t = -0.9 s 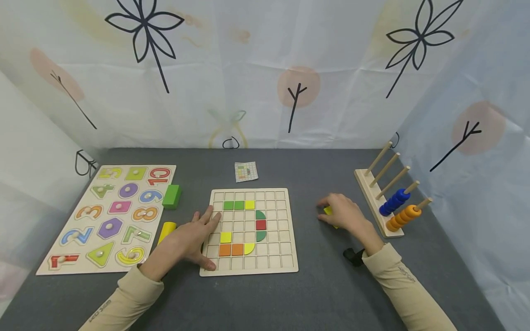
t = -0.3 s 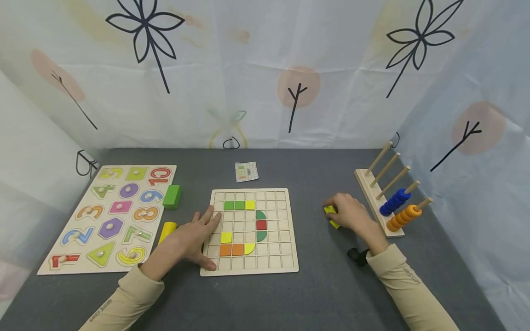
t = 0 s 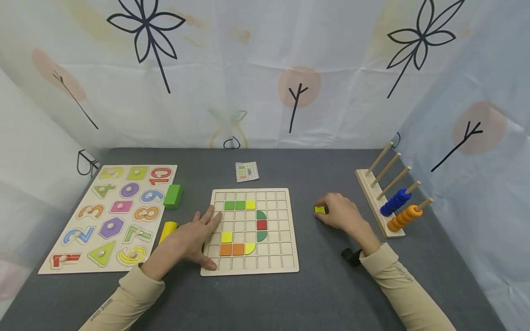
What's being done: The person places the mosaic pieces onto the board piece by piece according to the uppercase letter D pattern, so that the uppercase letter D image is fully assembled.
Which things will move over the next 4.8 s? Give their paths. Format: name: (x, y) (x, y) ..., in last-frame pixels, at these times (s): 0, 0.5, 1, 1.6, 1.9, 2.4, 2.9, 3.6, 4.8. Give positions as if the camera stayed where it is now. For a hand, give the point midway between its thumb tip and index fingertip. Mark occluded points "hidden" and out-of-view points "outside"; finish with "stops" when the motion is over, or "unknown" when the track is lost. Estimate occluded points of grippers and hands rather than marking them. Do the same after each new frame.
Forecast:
yellow square mosaic tile: (320, 210) (313, 213) (300, 213) (269, 212) (246, 217) (228, 225) stops
right hand: (314, 212) (308, 215) (295, 214) (262, 215) (239, 220) (224, 228) (229, 228) (228, 227) (294, 211)

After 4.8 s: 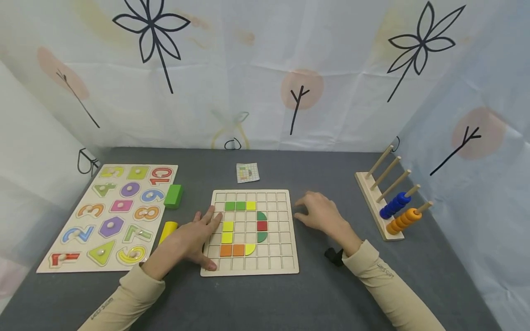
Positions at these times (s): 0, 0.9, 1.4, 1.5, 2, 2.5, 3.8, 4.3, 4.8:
yellow square mosaic tile: hidden (338, 226) (339, 227) (339, 228) (339, 228) (326, 223) (238, 212) (230, 216) hidden
right hand: (294, 212) (330, 232) (334, 231) (334, 231) (334, 233) (322, 225) (233, 215) (226, 217) unknown

